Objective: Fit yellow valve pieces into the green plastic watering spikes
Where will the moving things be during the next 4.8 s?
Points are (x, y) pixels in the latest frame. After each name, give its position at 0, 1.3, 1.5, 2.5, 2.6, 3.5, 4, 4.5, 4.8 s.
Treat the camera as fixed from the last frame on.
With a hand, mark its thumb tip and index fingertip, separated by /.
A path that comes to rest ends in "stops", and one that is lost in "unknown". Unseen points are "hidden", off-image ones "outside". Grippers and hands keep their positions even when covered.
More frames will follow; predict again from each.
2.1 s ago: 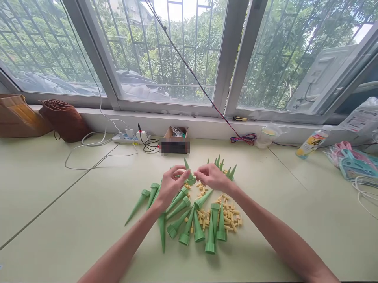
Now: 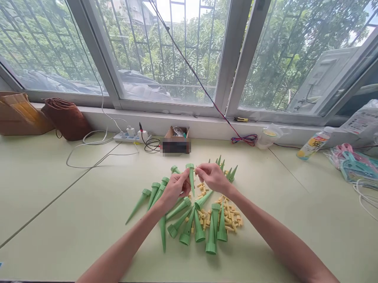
left hand: (190, 169)/(188, 190) (190, 169)/(186, 163) (190, 170)/(189, 164) (188, 168)/(195, 188) (187, 168)/(192, 190) (192, 176)/(193, 173) (191, 169)/(186, 176) (193, 174)/(191, 168) (194, 176)/(191, 169)

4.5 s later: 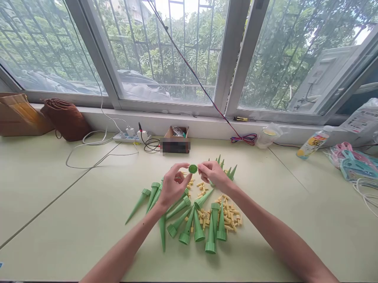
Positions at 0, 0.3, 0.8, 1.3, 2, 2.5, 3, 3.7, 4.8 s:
green plastic watering spike: (193, 169) (191, 171) (192, 177) (191, 176) (190, 174) (188, 181) (192, 169) (190, 178) (189, 172)
small yellow valve piece: (199, 170) (197, 171) (195, 172) (195, 171) (194, 174) (192, 176) (197, 171) (194, 173) (193, 173)
right hand: (197, 164)/(201, 175) (195, 167)/(201, 178) (195, 169)/(199, 180) (195, 170)/(198, 179) (194, 172)/(200, 182) (192, 177)/(196, 185) (196, 164)/(199, 175) (193, 171)/(196, 181) (194, 171)/(197, 181)

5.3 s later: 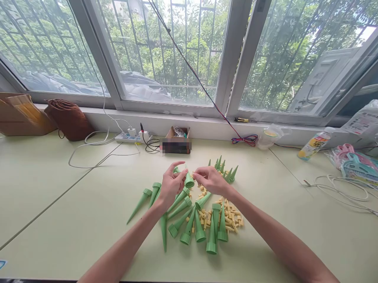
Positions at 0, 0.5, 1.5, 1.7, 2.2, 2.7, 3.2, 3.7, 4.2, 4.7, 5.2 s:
green plastic watering spike: (189, 178) (192, 171) (190, 180) (191, 171) (190, 173) (188, 178) (189, 174) (192, 173) (189, 181) (190, 172) (188, 174)
left hand: (189, 169)/(186, 163) (189, 171)/(190, 167) (188, 167)/(187, 168) (187, 168)/(185, 167) (190, 171)/(187, 168) (188, 168)/(184, 161) (187, 166)/(187, 171) stops
right hand: (193, 174)/(197, 183) (197, 166)/(201, 178) (194, 172)/(197, 181) (197, 167)/(199, 178) (195, 170)/(201, 182) (192, 176)/(197, 185) (194, 170)/(197, 179) (195, 168)/(200, 179) (194, 174)/(198, 183) (195, 168)/(198, 178) (194, 173)/(199, 184)

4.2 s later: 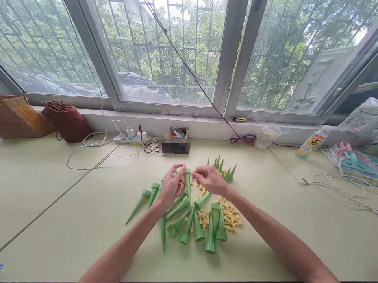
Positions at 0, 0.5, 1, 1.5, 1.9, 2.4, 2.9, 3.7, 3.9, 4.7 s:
green plastic watering spike: (188, 181) (188, 172) (186, 174) (185, 181) (185, 177) (191, 176) (192, 178) (189, 174) stops
left hand: (186, 167)/(187, 166) (185, 166)/(186, 167) (186, 169)/(185, 168) (187, 168)/(185, 169) (191, 177)/(189, 175) (197, 180)/(189, 165) (188, 177)/(190, 169) (191, 174)/(187, 169) (190, 170)/(188, 173) (194, 176)/(187, 167)

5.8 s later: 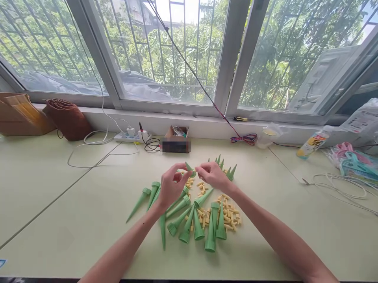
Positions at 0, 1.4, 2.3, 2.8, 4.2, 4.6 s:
green plastic watering spike: (191, 171) (193, 170) (188, 180) (190, 168) (189, 181) (192, 170)
right hand: (195, 167)/(202, 179) (197, 163)/(204, 175) (194, 172)/(196, 180) (195, 166)/(197, 177) (193, 175)/(201, 185) (197, 165)/(204, 175)

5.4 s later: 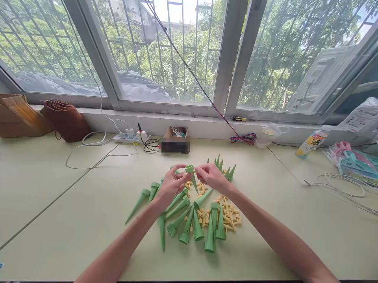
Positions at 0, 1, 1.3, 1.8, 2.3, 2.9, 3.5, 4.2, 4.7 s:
small yellow valve piece: (196, 171) (195, 172) (193, 175) (191, 178) (194, 173) (197, 169) (197, 171) (192, 173) (198, 169)
left hand: (193, 174)/(188, 168) (192, 176)/(189, 174) (191, 174)/(187, 174) (187, 168)/(181, 159) (192, 175)/(190, 173) (187, 176)/(187, 165) (190, 177)/(191, 168) (191, 171)/(190, 187) (189, 174)/(190, 164)
right hand: (194, 168)/(201, 179) (194, 169)/(204, 178) (193, 172)/(200, 184) (191, 176)/(197, 187) (193, 170)/(197, 181) (195, 165)/(200, 177) (195, 166)/(200, 178) (193, 173)/(199, 183) (196, 166)/(205, 176)

